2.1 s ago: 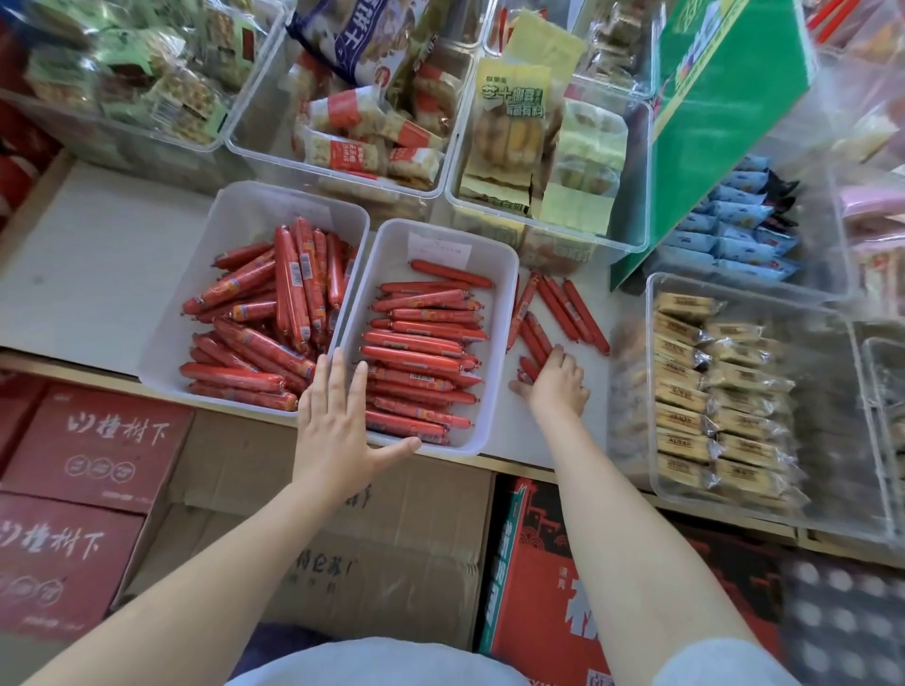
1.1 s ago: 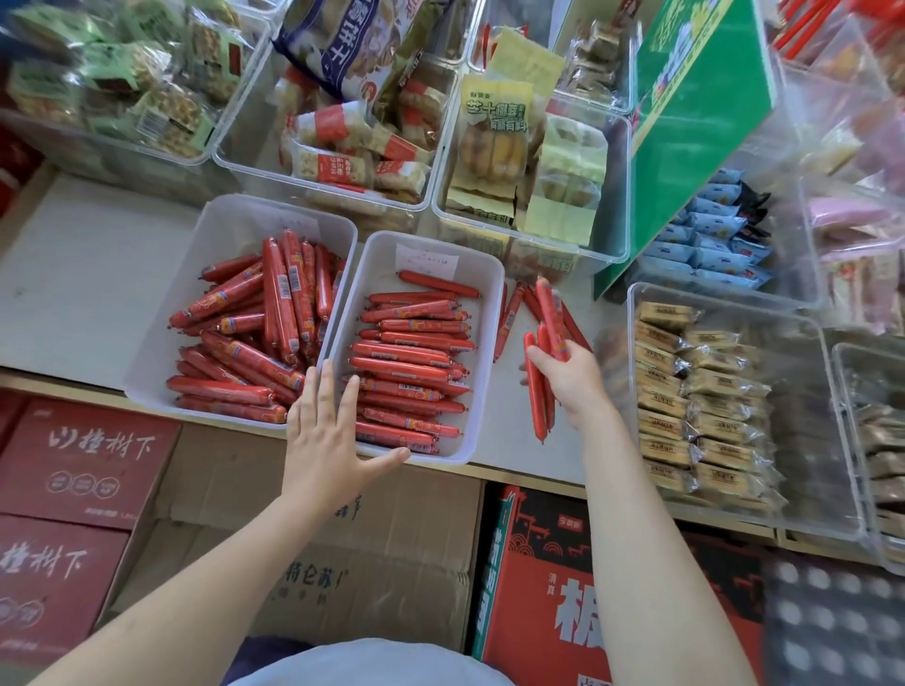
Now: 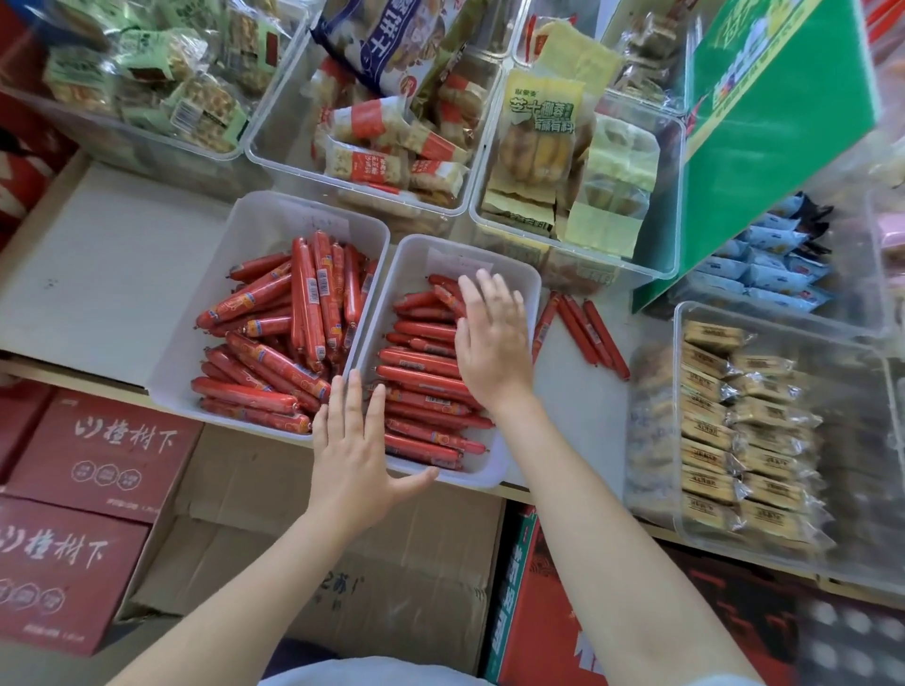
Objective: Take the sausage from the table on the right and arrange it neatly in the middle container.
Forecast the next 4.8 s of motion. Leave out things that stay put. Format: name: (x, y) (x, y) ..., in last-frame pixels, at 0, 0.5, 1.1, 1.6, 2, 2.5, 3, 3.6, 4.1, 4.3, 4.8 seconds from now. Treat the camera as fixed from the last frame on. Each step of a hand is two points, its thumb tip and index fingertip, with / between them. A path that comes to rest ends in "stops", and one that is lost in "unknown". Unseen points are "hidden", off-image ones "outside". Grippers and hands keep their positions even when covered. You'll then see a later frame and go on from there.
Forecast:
second bunch of red sausages: (584, 332) (577, 329) (569, 327) (570, 343) (568, 403) (570, 417) (590, 428) (457, 337) (449, 313) (447, 319) (434, 329)
left hand: (437, 458)/(375, 386) (527, 459)/(521, 398) (518, 459)/(521, 399) (519, 460)/(521, 398) (521, 458)/(521, 396) (523, 458)/(521, 395) (523, 453)/(519, 385) (418, 456)/(358, 367) (422, 453)/(358, 367) (422, 452)/(358, 365) (404, 452)/(365, 370)
right hand: (468, 316)/(470, 278) (527, 359)/(527, 335) (522, 328)/(600, 313) (541, 347)/(607, 330) (544, 405)/(596, 399) (544, 421)/(572, 426) (560, 415)/(562, 423) (442, 354)/(435, 328) (412, 322)/(433, 285) (407, 337)/(431, 297) (449, 412)/(443, 413)

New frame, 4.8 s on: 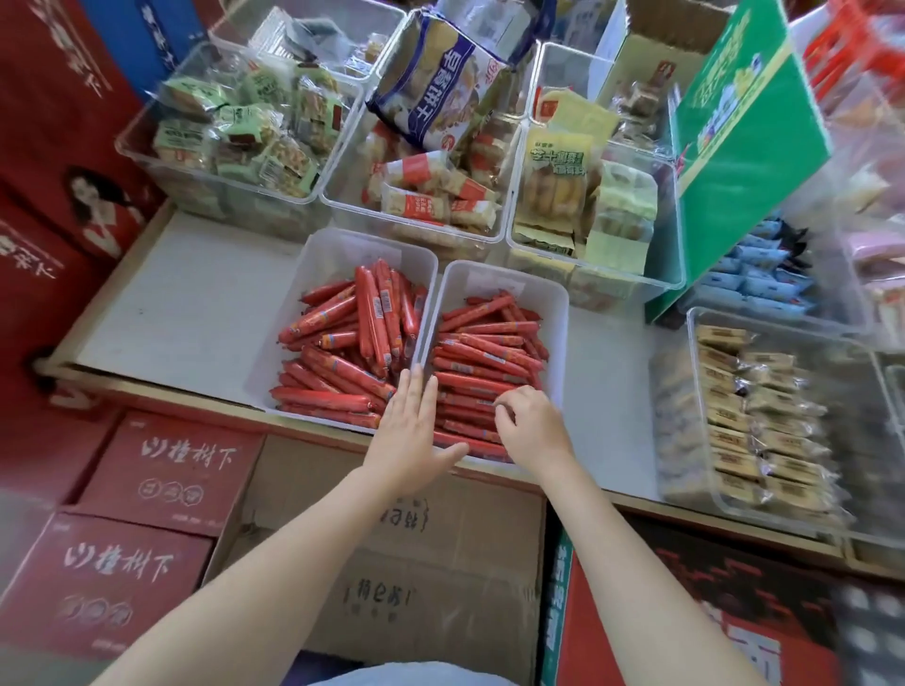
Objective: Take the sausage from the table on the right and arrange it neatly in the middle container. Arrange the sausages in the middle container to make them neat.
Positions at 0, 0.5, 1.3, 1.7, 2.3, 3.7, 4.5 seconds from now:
wide white plastic sausage tub: (351, 332) (343, 331) (394, 340) stops
narrow white plastic sausage tub: (492, 365) (492, 365) (530, 373) (544, 371) stops
left hand: (469, 440)/(429, 371) (281, 382)/(266, 339) (332, 363)/(331, 347) (375, 320)/(349, 286) (390, 301)/(382, 269) (392, 300)/(387, 275) (400, 310)/(386, 282)
right hand: (504, 406)/(496, 409) (409, 396)/(415, 365) (459, 393)/(456, 360) (440, 294)/(459, 287) (435, 276)/(424, 284) (441, 281)/(439, 282) (438, 276)/(447, 271)

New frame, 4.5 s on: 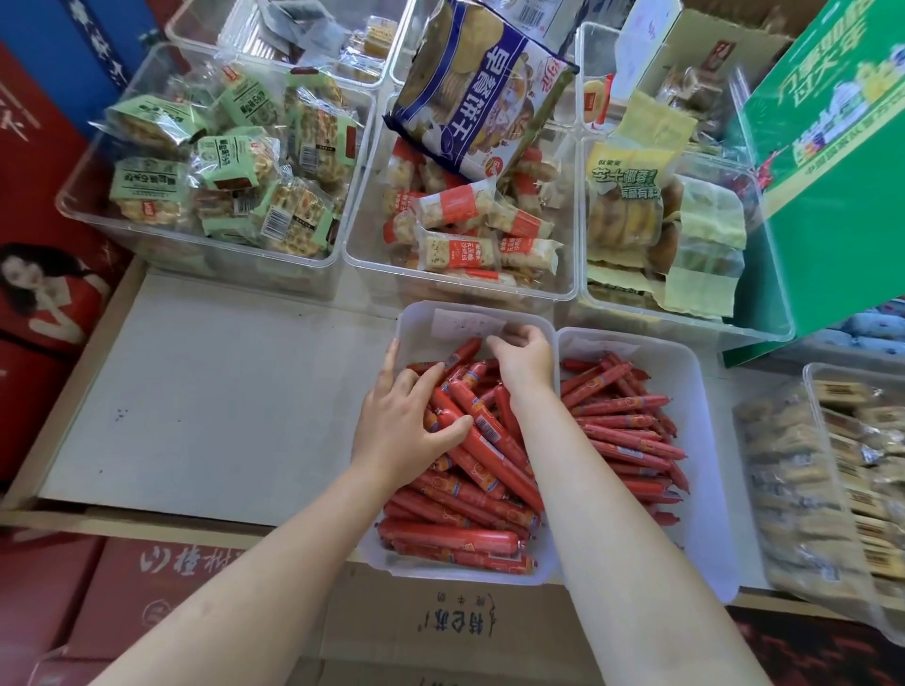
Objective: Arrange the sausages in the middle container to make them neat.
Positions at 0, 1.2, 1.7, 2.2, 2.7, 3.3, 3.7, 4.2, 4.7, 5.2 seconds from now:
white paper price label: (468, 327) (466, 335) (477, 343) (469, 335) (471, 327) (459, 327) (462, 330) (472, 325) stops
left hand: (467, 408)/(435, 358) (470, 414)/(448, 388) (471, 415)/(448, 384) (470, 414)/(447, 379) (470, 413)/(446, 375) (470, 411)/(452, 357) stops
right hand: (493, 339)/(502, 329) (462, 310)/(471, 322) (481, 332)/(500, 320) (480, 324)/(490, 296) (474, 328)/(477, 324) (464, 315)/(466, 318) (470, 321)/(478, 321) (490, 313)/(486, 319) (484, 312)/(494, 320) (486, 322)/(496, 326)

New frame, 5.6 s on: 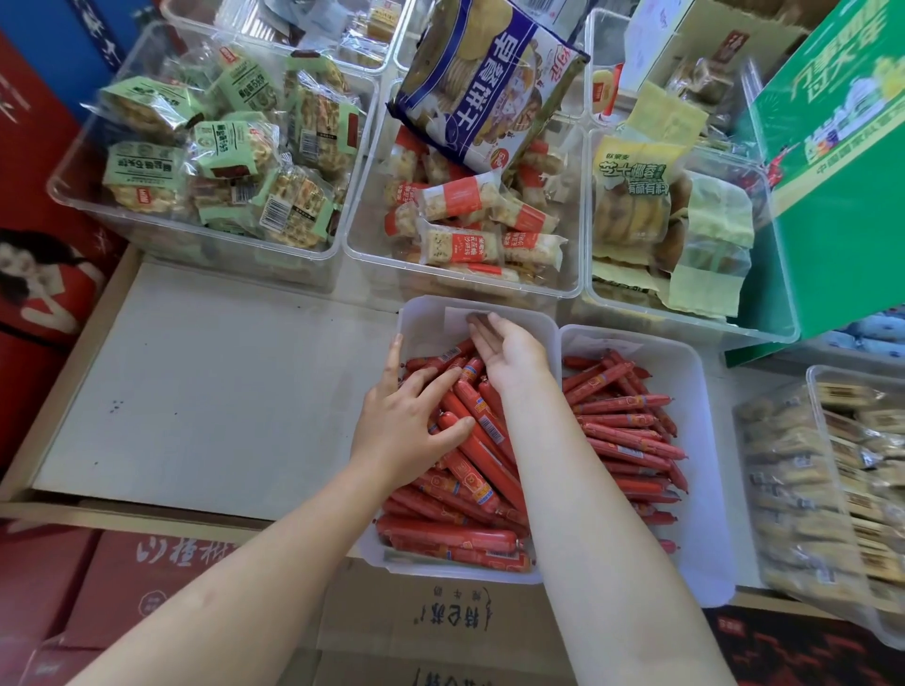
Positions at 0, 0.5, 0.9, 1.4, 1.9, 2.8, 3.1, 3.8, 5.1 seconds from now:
left hand: (470, 411)/(454, 358) (471, 411)/(453, 358) (468, 410)/(454, 358) (392, 458)/(364, 406) (346, 501)/(363, 467) (603, 433)/(570, 376) (607, 436)/(580, 382) (626, 446)/(588, 408) (626, 445)/(586, 408)
right hand: (483, 324)/(488, 323) (505, 323)/(505, 312) (520, 374)/(514, 367) (434, 475)/(506, 413) (424, 479)/(480, 425) (665, 380)/(661, 358) (615, 384)/(614, 360) (627, 374)/(633, 353) (663, 349)/(659, 346)

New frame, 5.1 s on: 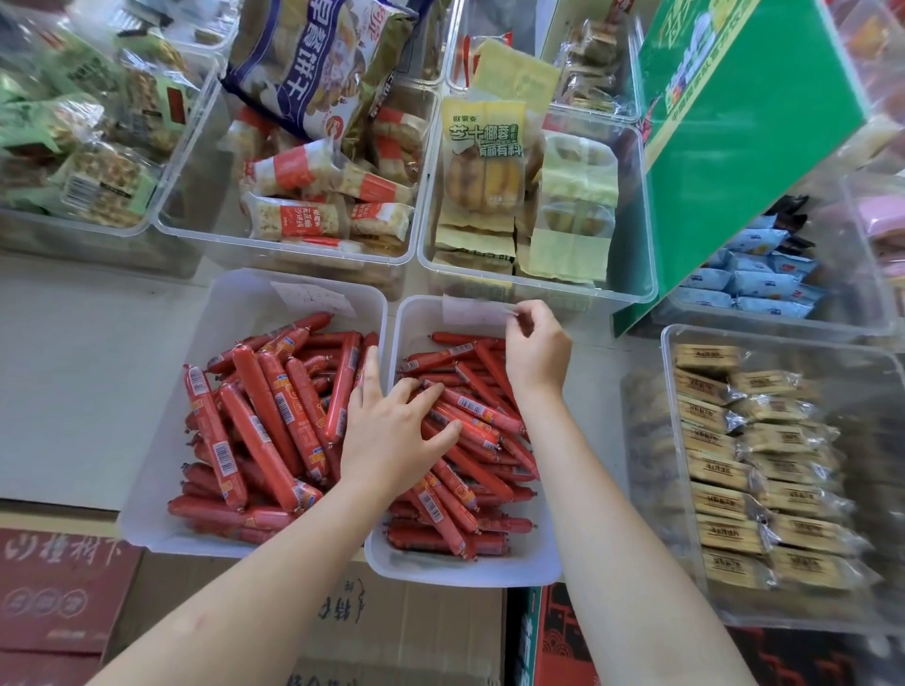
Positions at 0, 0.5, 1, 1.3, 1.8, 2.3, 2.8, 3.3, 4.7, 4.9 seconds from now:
white paper price label: (478, 313) (498, 312) (482, 323) stops
left hand: (458, 415)/(435, 382) (457, 416)/(435, 382) (456, 415)/(435, 382) (455, 415)/(435, 382) (456, 415)/(436, 381) (456, 414)/(436, 380) (449, 411)/(435, 380) (386, 512)/(380, 447) (385, 530)/(382, 462) (370, 521)/(378, 454)
right hand: (514, 315)/(511, 313) (537, 333)/(533, 325) (522, 328)/(520, 322) (517, 319)/(515, 316) (489, 336)/(484, 317) (486, 343)/(491, 308) (472, 381)/(474, 357) (465, 478)/(459, 436) (426, 519)/(472, 410) (457, 502)/(476, 404)

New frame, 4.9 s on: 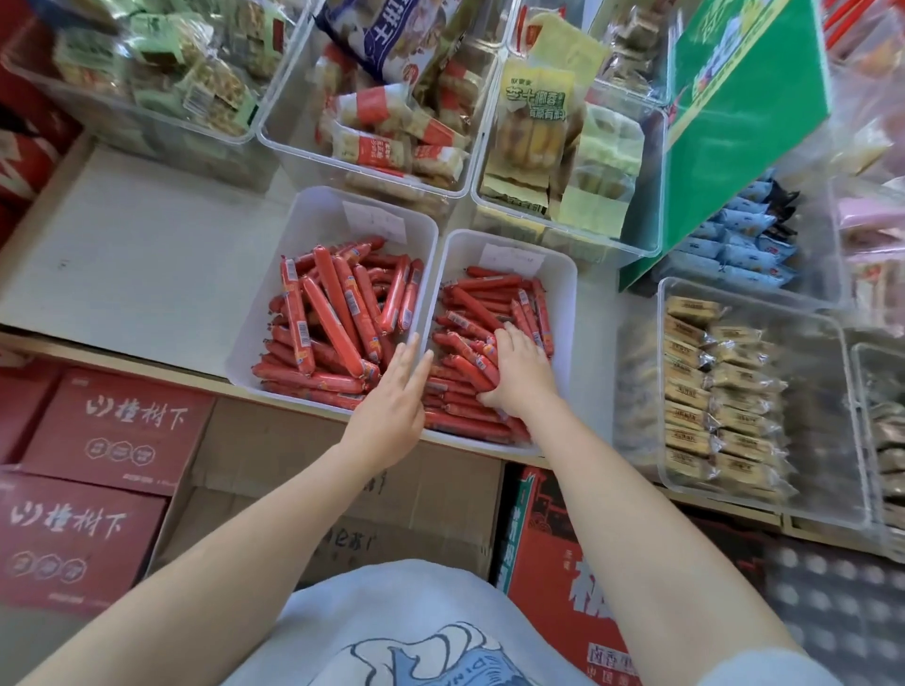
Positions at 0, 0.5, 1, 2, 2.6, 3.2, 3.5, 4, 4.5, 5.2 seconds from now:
left hand: (415, 396)/(426, 346) (404, 396)/(409, 337) (408, 403)/(410, 342) (455, 359)/(436, 312) (455, 341)/(436, 296) stops
right hand: (478, 398)/(502, 325) (472, 411)/(477, 341) (470, 429)/(495, 359) (454, 329)/(485, 293) (482, 317)/(492, 315) (494, 336)/(504, 334) (480, 287)/(478, 262) (470, 329)/(478, 297) (508, 334)/(505, 322) (493, 291)/(485, 281)

